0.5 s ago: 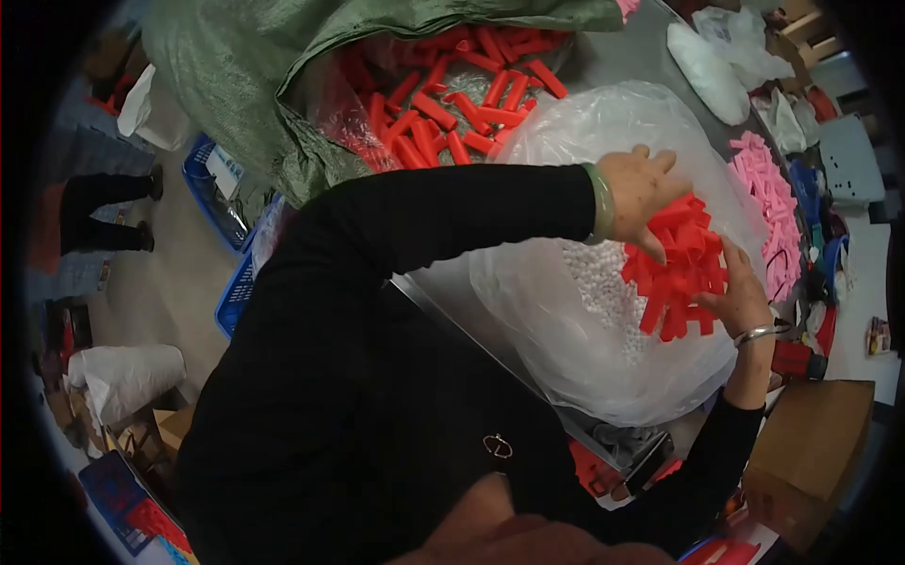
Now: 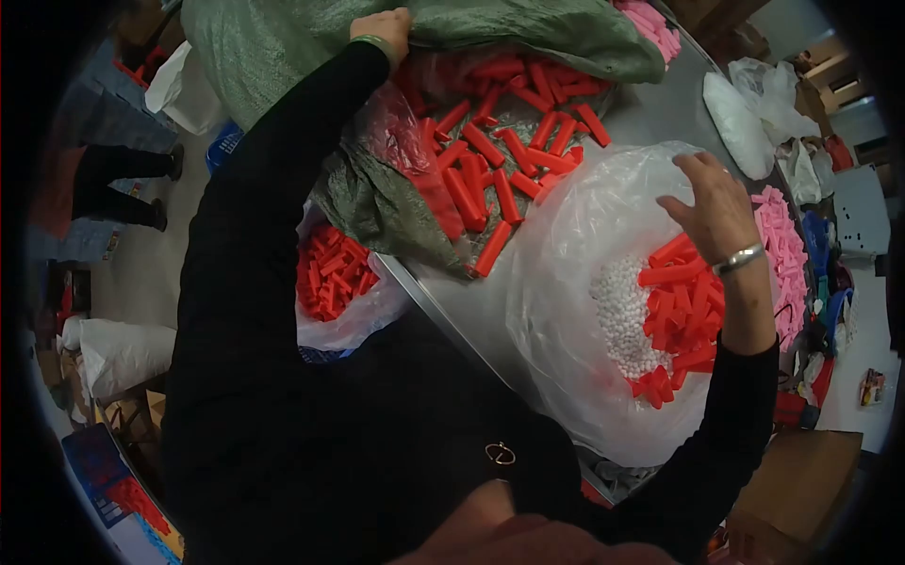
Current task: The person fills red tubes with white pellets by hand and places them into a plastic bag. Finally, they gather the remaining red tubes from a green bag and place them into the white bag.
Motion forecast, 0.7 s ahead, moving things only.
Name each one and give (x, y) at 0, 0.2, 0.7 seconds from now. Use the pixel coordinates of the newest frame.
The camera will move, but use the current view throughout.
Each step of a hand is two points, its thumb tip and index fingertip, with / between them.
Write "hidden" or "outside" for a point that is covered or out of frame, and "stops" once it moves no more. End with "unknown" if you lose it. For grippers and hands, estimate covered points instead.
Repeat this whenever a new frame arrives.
left hand: (395, 46)/(398, 17) (386, 27)/(386, 10) (367, 16)/(372, 8)
right hand: (675, 203)/(685, 163) (591, 126)/(597, 95) (524, 0)/outside

